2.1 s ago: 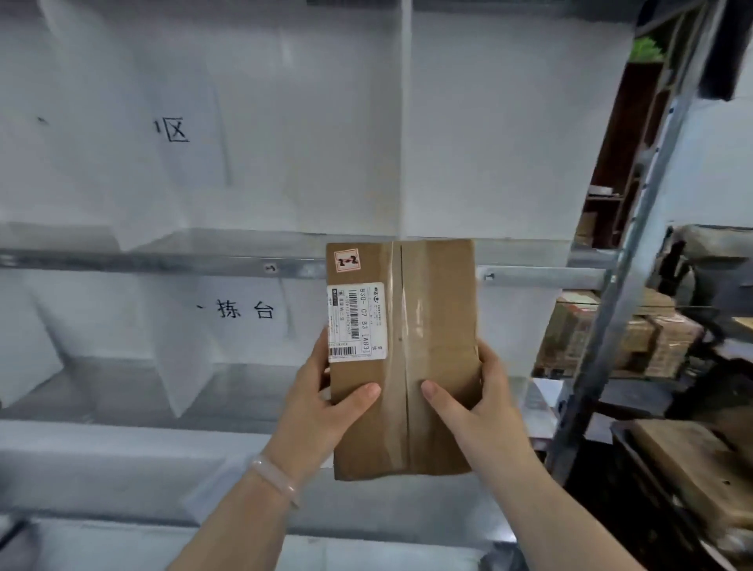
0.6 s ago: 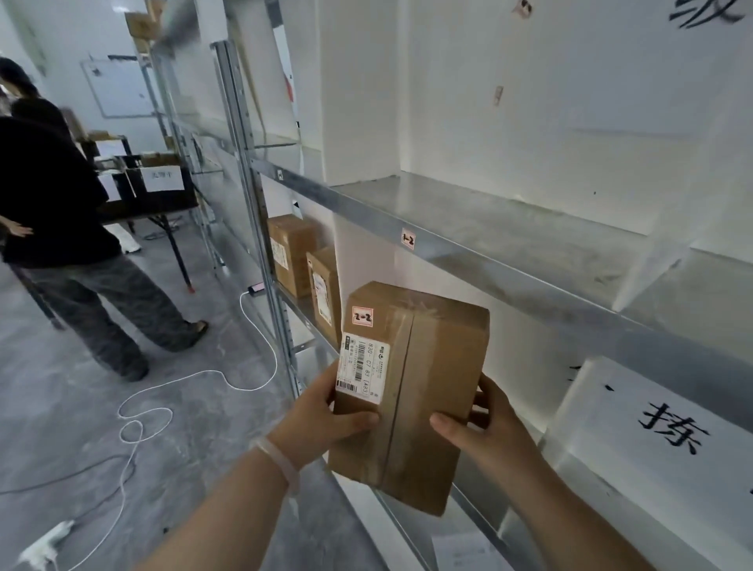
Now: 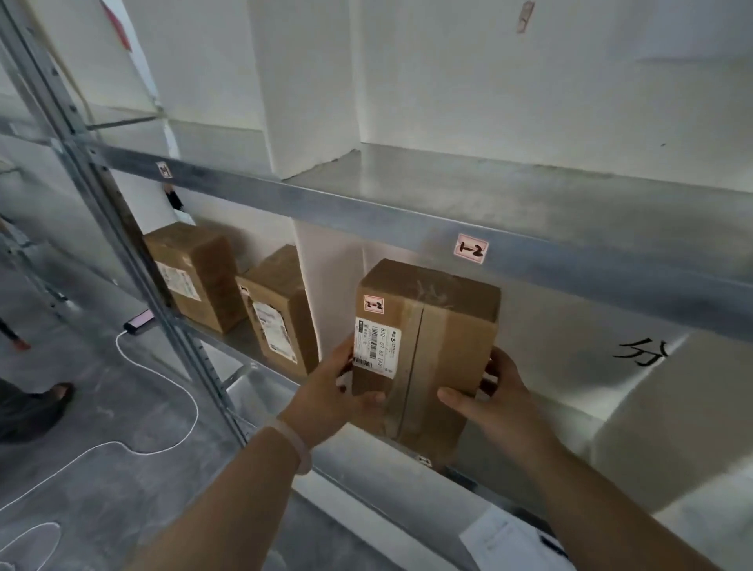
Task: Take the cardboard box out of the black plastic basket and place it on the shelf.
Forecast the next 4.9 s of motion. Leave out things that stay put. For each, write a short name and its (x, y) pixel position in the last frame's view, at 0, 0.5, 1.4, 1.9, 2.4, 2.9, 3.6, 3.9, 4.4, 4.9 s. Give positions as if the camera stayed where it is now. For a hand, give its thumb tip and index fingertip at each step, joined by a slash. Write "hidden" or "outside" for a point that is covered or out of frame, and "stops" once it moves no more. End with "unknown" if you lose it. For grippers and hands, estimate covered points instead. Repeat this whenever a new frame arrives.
taped cardboard box marked 2-2: (424, 359) (391, 352) (371, 336) stops
left hand: (383, 394)/(373, 336) (329, 415)/(324, 357) outside/(600, 493) unknown
right hand: (434, 389)/(475, 340) (381, 380)/(428, 340) outside/(703, 561) unknown

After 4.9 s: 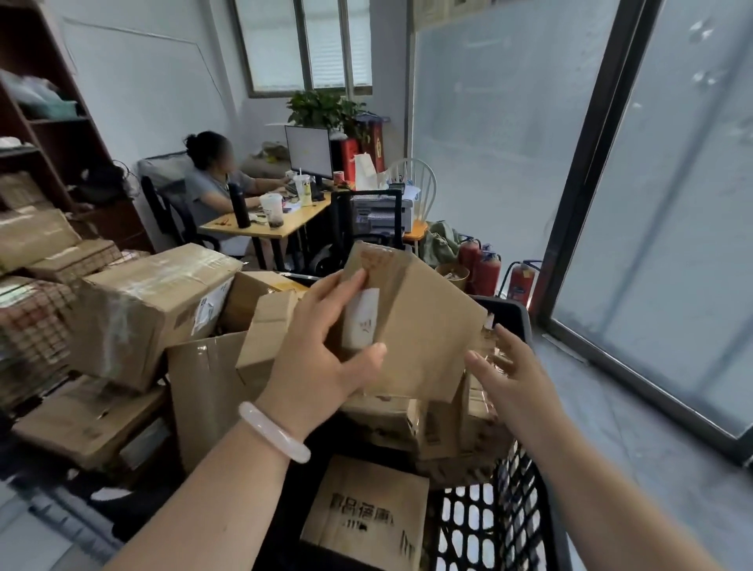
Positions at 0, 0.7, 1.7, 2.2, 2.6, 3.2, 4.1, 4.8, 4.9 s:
wide cardboard box marked 2-3: (406, 324) (448, 339) (378, 333) (242, 347) outside outside outside outside outside
left hand: (384, 349)/(370, 270) (436, 428)/(423, 333) (351, 375)/(299, 296) (166, 430)/(77, 325) outside unknown
right hand: (462, 349)/(490, 321) (484, 358)/(473, 331) (418, 369)/(425, 299) (260, 411)/(279, 296) outside unknown

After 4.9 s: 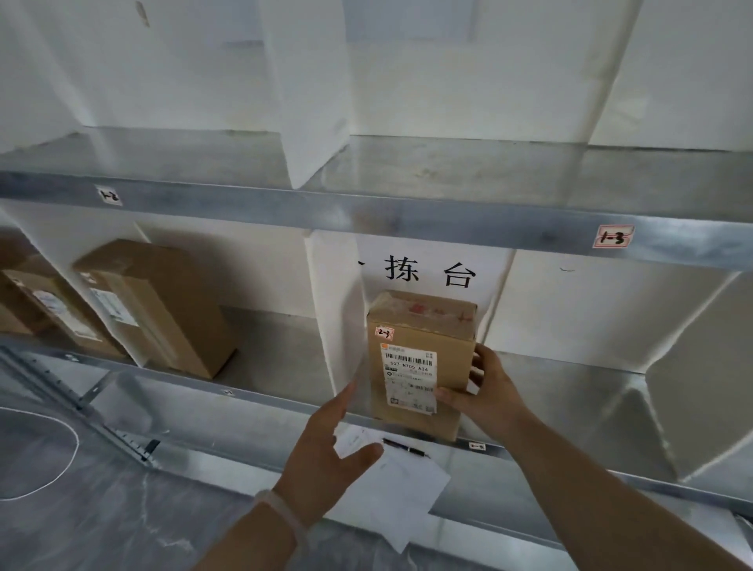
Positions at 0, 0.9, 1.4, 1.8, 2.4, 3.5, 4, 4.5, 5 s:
left hand: (380, 440)/(355, 383) (525, 491)/(536, 415) outside unknown
right hand: (433, 395)/(462, 346) (542, 503)/(583, 430) outside unknown

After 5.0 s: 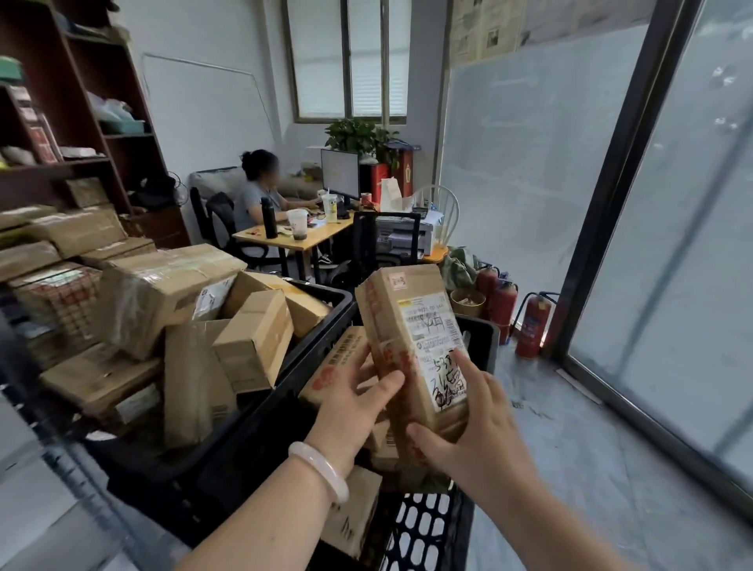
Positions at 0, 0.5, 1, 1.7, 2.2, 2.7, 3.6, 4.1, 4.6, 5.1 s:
narrow cardboard box with red-printed tape marked 2-3: (416, 356) (362, 384) (137, 452) hidden hidden outside outside outside hidden hidden
left hand: (406, 373)/(391, 340) (345, 406)/(322, 354) (130, 493)/(92, 396) unknown
right hand: (409, 435)/(451, 348) (377, 436)/(413, 345) (137, 498)/(194, 388) unknown

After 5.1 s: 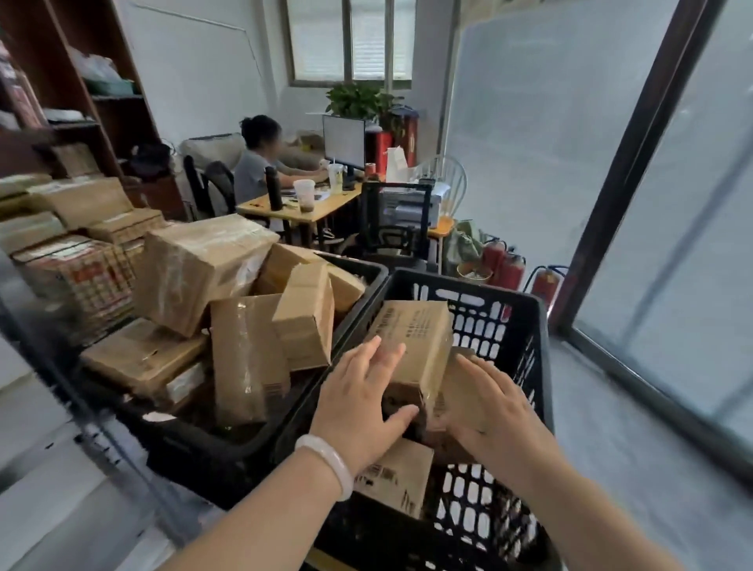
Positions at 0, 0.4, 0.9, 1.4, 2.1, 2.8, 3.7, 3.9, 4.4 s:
cardboard box with red heart print marked 2-4: (408, 350) (408, 350) (428, 355) (476, 365) (488, 363) (471, 312) (454, 309) (440, 300) (442, 317)
left hand: (414, 401)/(399, 338) (420, 361)/(399, 333) (441, 365)/(431, 339) (467, 365)/(435, 356) (480, 341)/(456, 348) (442, 324)/(441, 310) (453, 324)/(428, 290) (458, 324)/(402, 268) (448, 340)/(396, 276)
right hand: (441, 415)/(460, 347) (478, 396)/(492, 344) (508, 390)/(519, 352) (507, 391)/(516, 353) (512, 393)/(513, 360) (517, 328)/(523, 313) (481, 341)/(506, 295) (472, 341)/(475, 296) (480, 330)/(510, 276)

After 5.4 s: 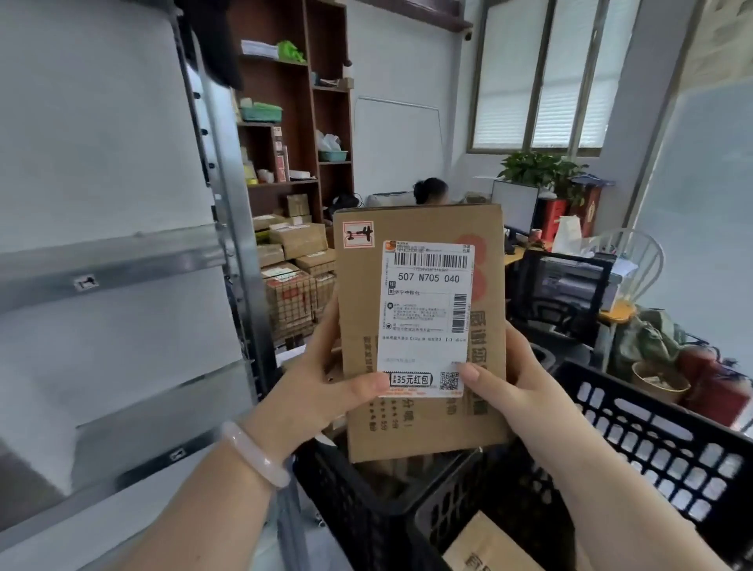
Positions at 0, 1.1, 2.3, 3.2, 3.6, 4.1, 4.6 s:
cardboard box with red heart print marked 2-4: (422, 332) (18, 402) (75, 386) (37, 389) hidden hidden hidden
plain cardboard box with printed barcode: (618, 569) (618, 569) (618, 569) (618, 569) (618, 569) (612, 537) (592, 524)
left hand: (394, 383)/(351, 292) (53, 453)/(34, 383) (66, 479)/(38, 439) (284, 437)/(296, 374) (456, 460)/(452, 381) (562, 525)/(568, 458) (562, 524)/(547, 466)
right hand: (459, 369)/(468, 310) (102, 429)/(128, 393) (123, 420)/(132, 383) (267, 434)/(302, 369) (487, 457)/(528, 403) (577, 527)/(652, 516) (588, 536)/(637, 566)

